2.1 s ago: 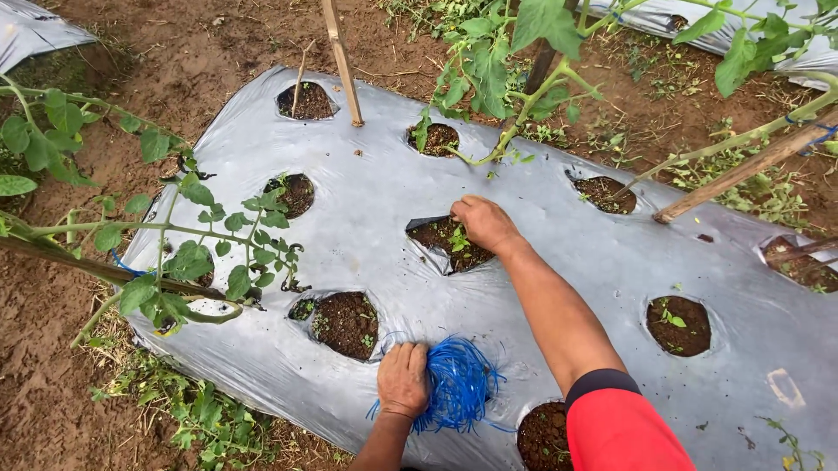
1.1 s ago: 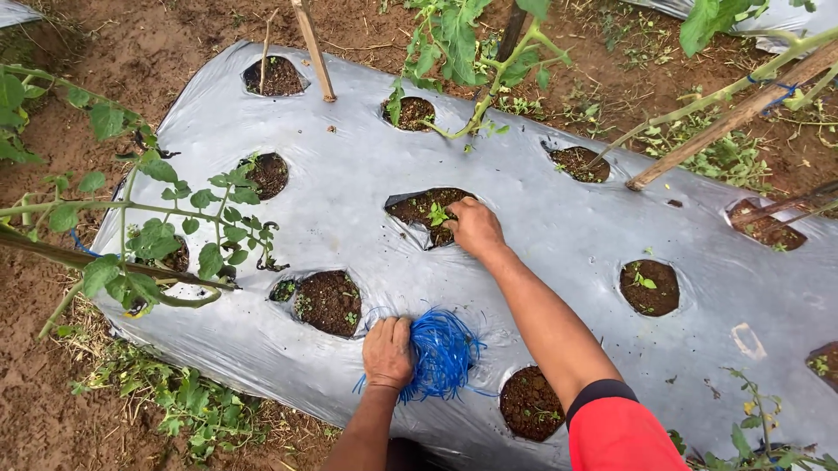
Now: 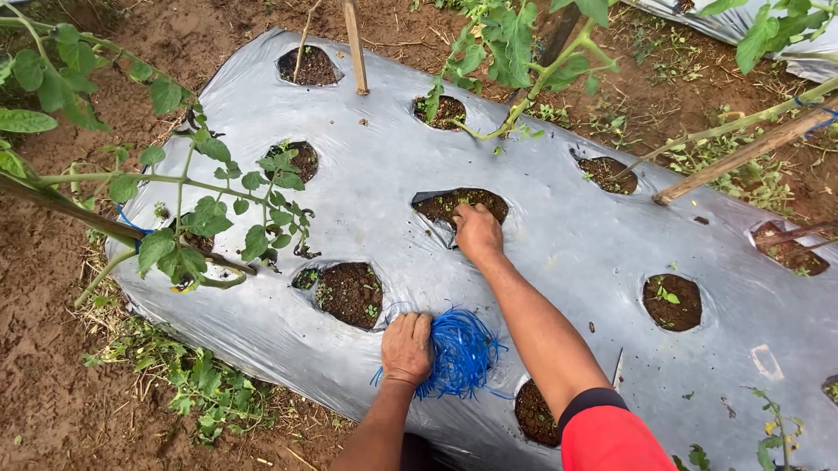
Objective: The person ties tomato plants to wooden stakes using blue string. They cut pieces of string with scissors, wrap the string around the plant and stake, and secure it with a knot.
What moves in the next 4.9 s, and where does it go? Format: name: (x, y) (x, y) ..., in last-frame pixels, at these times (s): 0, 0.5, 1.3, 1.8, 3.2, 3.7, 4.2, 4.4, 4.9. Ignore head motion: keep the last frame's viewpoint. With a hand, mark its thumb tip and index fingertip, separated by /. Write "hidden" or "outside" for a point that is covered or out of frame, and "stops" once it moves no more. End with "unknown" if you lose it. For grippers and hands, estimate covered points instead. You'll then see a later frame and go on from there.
bundle of blue string: (458, 352) (456, 350) (498, 440) (559, 466) outside outside outside outside outside
scissors with dark handles: (617, 370) (617, 370) (620, 417) outside outside outside outside outside outside
left hand: (424, 325)/(429, 319) (424, 325)/(428, 319) (467, 427)/(483, 415) (554, 436)/(570, 408) outside outside outside outside outside
right hand: (458, 220)/(454, 212) (500, 300)/(498, 296) (603, 436)/(612, 425) outside outside outside outside outside outside

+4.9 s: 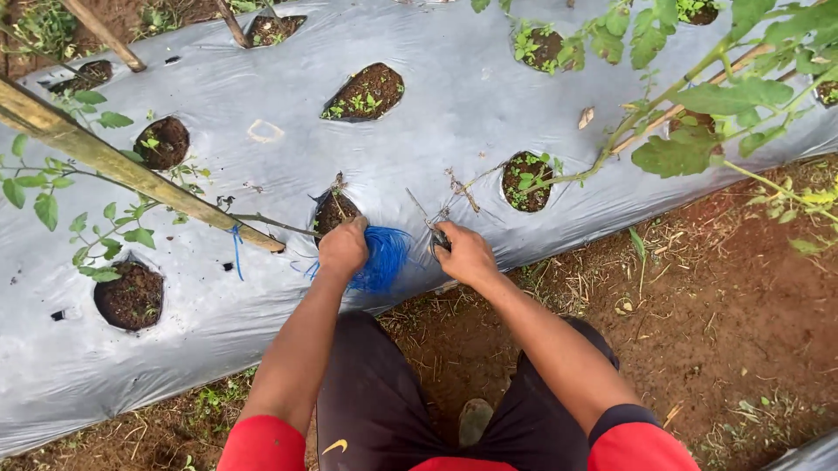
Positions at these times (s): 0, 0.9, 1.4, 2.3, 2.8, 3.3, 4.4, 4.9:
bundle of blue string: (381, 258) (425, 238) (468, 245) (511, 253) (511, 246) (506, 247) (506, 239) (499, 237)
scissors with dark handles: (431, 224) (446, 178) stops
clump of small green weeds: (530, 178) (530, 178) (530, 178) (530, 178) (536, 175) (513, 175) (530, 149) (509, 161)
left hand: (355, 236)/(365, 228) (407, 234)/(404, 222) (450, 248)/(455, 211) (498, 243)/(505, 222) (499, 234)/(505, 217) (492, 232)/(498, 217) (488, 227)/(499, 207) (478, 224)/(489, 207)
right hand: (436, 252)/(435, 228) (451, 202)/(454, 180) (495, 225)/(494, 220) (534, 202)/(528, 202) (544, 189)/(547, 185) (524, 184)/(529, 183) (540, 161)/(543, 160) (523, 172)/(525, 170)

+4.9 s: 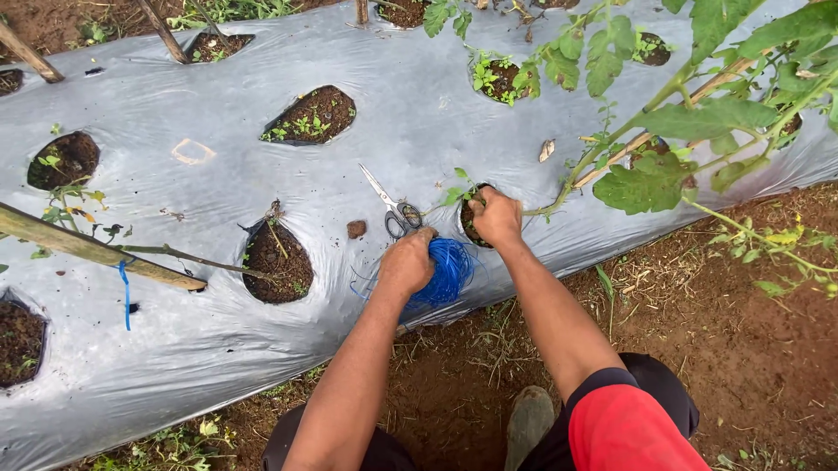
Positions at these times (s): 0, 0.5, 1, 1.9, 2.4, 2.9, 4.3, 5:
bundle of blue string: (446, 271) (444, 270) (446, 280) (425, 268) (320, 246) (347, 240) stops
scissors with dark handles: (393, 205) (393, 205) (393, 205) (393, 205) (393, 205) (356, 192) stops
clump of small green weeds: (460, 188) (444, 211) (465, 238) (452, 200) hidden hidden hidden hidden
left hand: (423, 256)/(436, 238) (422, 257)/(433, 239) (424, 263)/(434, 253) (398, 257)/(406, 235) (288, 237)/(291, 216) (316, 235)/(322, 216) (319, 222)/(317, 208) (319, 222)/(318, 209)
right hand: (475, 201)/(477, 199) (458, 211)/(459, 206) (479, 244)/(475, 233) (464, 209)/(468, 202) (394, 231)/(393, 223) (369, 198)/(366, 189) (267, 90)/(259, 84) (305, 91)/(302, 88)

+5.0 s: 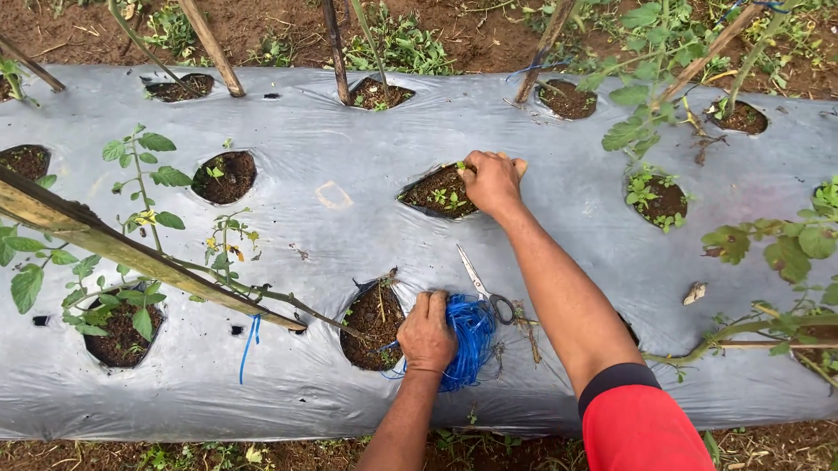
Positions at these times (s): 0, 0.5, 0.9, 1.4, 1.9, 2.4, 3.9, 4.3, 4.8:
bundle of blue string: (467, 339) (464, 341) (463, 338) (463, 338) (451, 349) (444, 379) outside outside outside
scissors with dark handles: (483, 292) (483, 292) (483, 292) (483, 292) (483, 292) (486, 306) (752, 463) (823, 468) outside
left hand: (442, 309)/(446, 296) (438, 310)/(444, 298) (438, 306)/(444, 294) (436, 314)/(447, 295) (428, 332)/(438, 310) (424, 362)/(441, 337) outside/(676, 444) outside/(727, 442) outside
right hand: (467, 173)/(464, 168) (490, 189)/(488, 189) (483, 231)/(484, 229) (567, 359)/(564, 349) (533, 346)/(537, 323) (499, 339)/(507, 332) outside/(740, 452) outside/(801, 462) outside

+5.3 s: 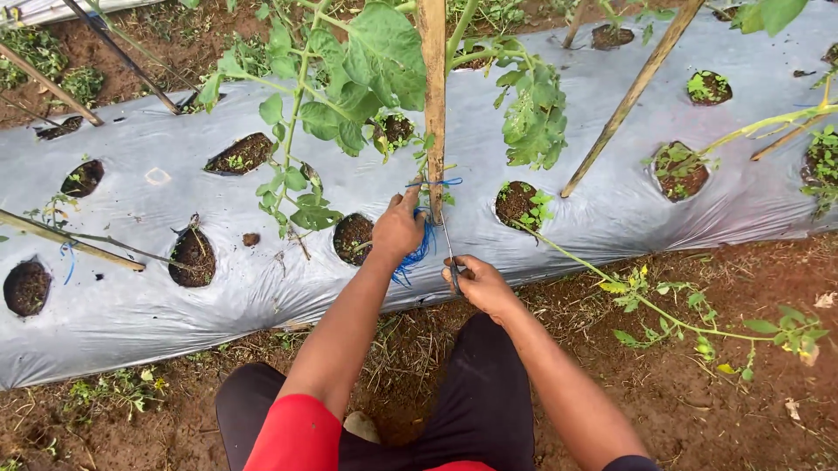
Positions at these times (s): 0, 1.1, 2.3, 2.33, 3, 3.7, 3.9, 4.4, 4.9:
bundle of blue string: (414, 247) (409, 271) (422, 238) (422, 239) (467, 224) (474, 210) (478, 216) (512, 175) (475, 221)
scissors with dark handles: (450, 258) (448, 261) (460, 241) (460, 240) (481, 156) (474, 110) (477, 125) (479, 204) (453, 244)
wilted tomato leaf sprig: (533, 111) (533, 111) (533, 111) (533, 111) (533, 111) (533, 111) (517, 102) (462, 141) (438, 182)
left hand: (421, 212)/(416, 185) (419, 252)/(408, 253) (408, 219)/(408, 219) (410, 226)/(408, 224) (475, 193)/(473, 160) (483, 174)/(469, 156) (490, 173)/(471, 159) (498, 141)/(488, 125) (452, 167)/(424, 168)
right hand: (449, 273)/(446, 260) (435, 267)/(443, 262) (458, 257)/(457, 248) (459, 256)/(457, 247) (479, 186)/(482, 169) (471, 129)/(474, 114) (477, 145)/(478, 131) (485, 225)/(481, 202) (464, 269)/(459, 245)

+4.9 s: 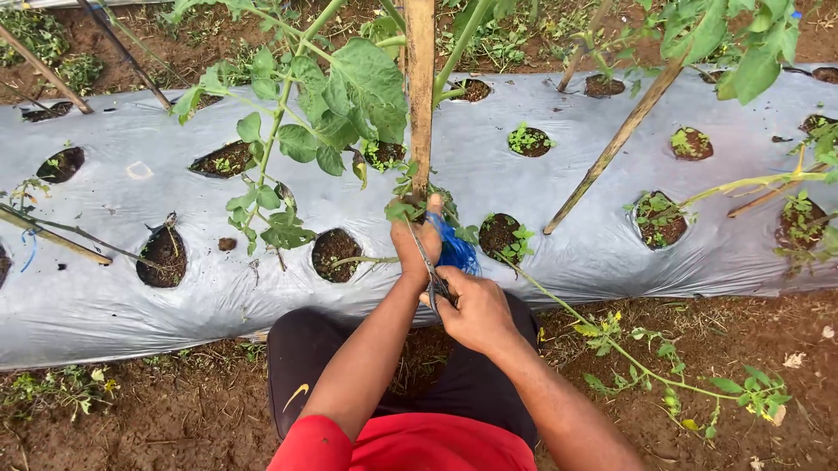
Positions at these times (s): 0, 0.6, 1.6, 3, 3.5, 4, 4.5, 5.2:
bundle of blue string: (454, 250) (367, 317) (389, 226) (390, 222) (388, 319) (399, 347) (399, 293) (405, 289)
scissors with dark handles: (428, 271) (406, 260) (427, 235) (418, 226) (412, 253) (462, 260) (441, 257) (442, 257)
wilted tomato leaf sprig: (422, 207) (393, 277) hidden hidden hidden hidden hidden hidden
left hand: (436, 194)/(410, 192) (385, 262)/(380, 279) (414, 183)/(417, 167) (381, 180)/(381, 175) (397, 298)/(395, 289) (413, 321)/(414, 294) (404, 268)/(399, 237) (405, 258)/(402, 247)
right hand: (436, 298)/(434, 273) (411, 289)/(412, 263) (423, 256)/(425, 245) (405, 221)/(407, 223) (409, 274)/(414, 255) (454, 274)/(468, 266) (436, 268)/(444, 259) (437, 259)/(441, 262)

